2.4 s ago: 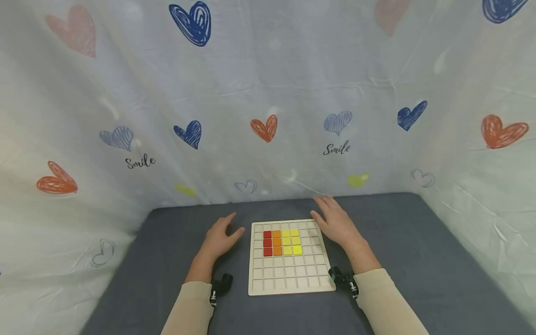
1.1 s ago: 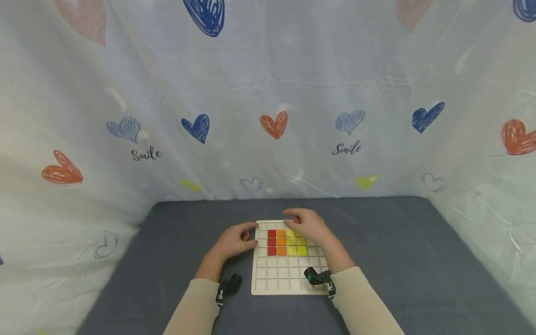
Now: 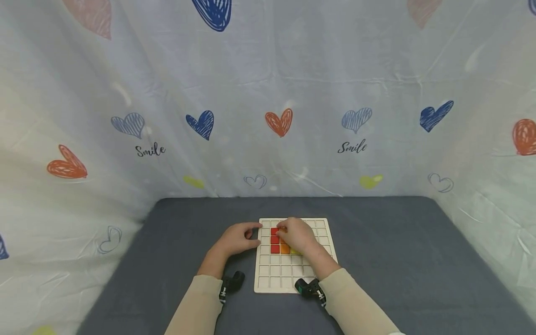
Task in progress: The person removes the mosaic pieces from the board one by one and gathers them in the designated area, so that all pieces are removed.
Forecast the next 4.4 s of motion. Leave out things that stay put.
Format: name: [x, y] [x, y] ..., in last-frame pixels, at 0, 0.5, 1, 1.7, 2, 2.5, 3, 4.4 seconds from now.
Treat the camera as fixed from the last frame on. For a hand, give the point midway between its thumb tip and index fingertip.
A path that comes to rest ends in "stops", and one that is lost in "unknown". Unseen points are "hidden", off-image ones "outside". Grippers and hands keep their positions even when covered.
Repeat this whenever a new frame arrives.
red square mosaic tile: [275, 232] [275, 231] [275, 230] [287, 219] [292, 215] [306, 216] [324, 219] [337, 231]
right hand: [274, 231] [275, 233] [275, 231] [288, 221] [293, 216] [307, 218] [325, 221] [339, 233]

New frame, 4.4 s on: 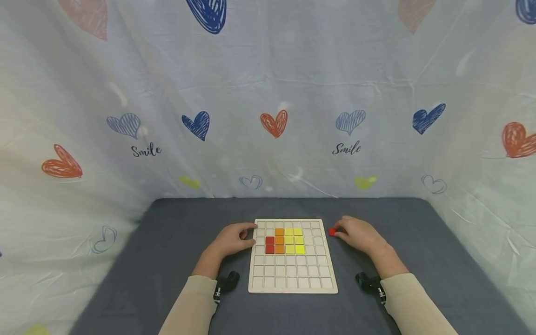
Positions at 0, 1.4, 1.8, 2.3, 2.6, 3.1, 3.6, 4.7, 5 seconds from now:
orange square mosaic tile: [280, 232] [280, 232] [280, 232] [280, 232] [280, 232] [279, 232] [279, 231] [294, 221] [307, 214]
right hand: [333, 233] [307, 219] [293, 216] [284, 226] [281, 231] [280, 232] [279, 231] [294, 222] [308, 215]

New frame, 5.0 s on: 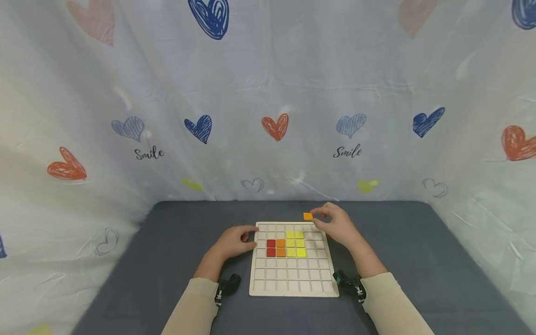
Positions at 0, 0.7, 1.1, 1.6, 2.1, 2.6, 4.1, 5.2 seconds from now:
orange square mosaic tile: [308, 217] [331, 213] [340, 217] [344, 228] [345, 233] stops
right hand: [310, 218] [333, 214] [342, 218] [346, 228] [347, 234] [347, 225] [298, 222] [290, 233]

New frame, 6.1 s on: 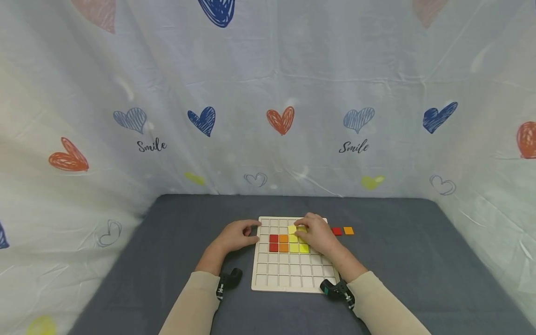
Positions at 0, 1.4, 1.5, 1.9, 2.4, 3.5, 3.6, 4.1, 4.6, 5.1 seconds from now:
yellow square mosaic tile: [292, 229] [333, 210] [336, 209] [352, 212] [363, 222] [363, 231] stops
right hand: [292, 230] [334, 211] [339, 211] [354, 212] [364, 222] [362, 216] [359, 212] [338, 209] [314, 219] [304, 230]

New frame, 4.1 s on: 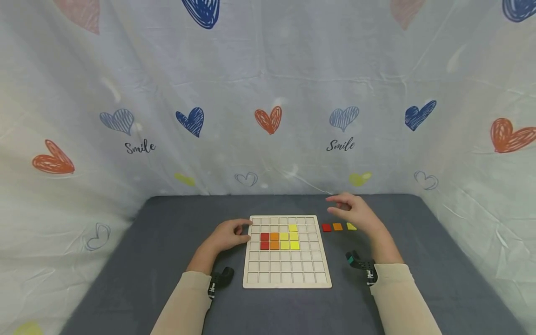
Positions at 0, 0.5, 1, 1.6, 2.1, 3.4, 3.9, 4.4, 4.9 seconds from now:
yellow square mosaic tile: [293, 228] [293, 228] [293, 228] [292, 229] [292, 228] [326, 205] [340, 204] [351, 206] [365, 209]
right hand: [326, 206] [303, 216] [294, 227] [293, 228] [292, 229] [328, 205] [342, 204] [353, 207] [365, 210]

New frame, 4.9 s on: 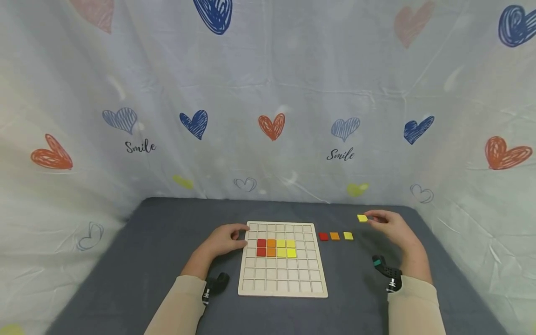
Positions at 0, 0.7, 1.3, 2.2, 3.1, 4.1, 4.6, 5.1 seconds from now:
yellow square mosaic tile: [363, 218] [363, 230] stops
right hand: [363, 219] [366, 232] [365, 235] [343, 212] [298, 215] [270, 232] [264, 242] [264, 242]

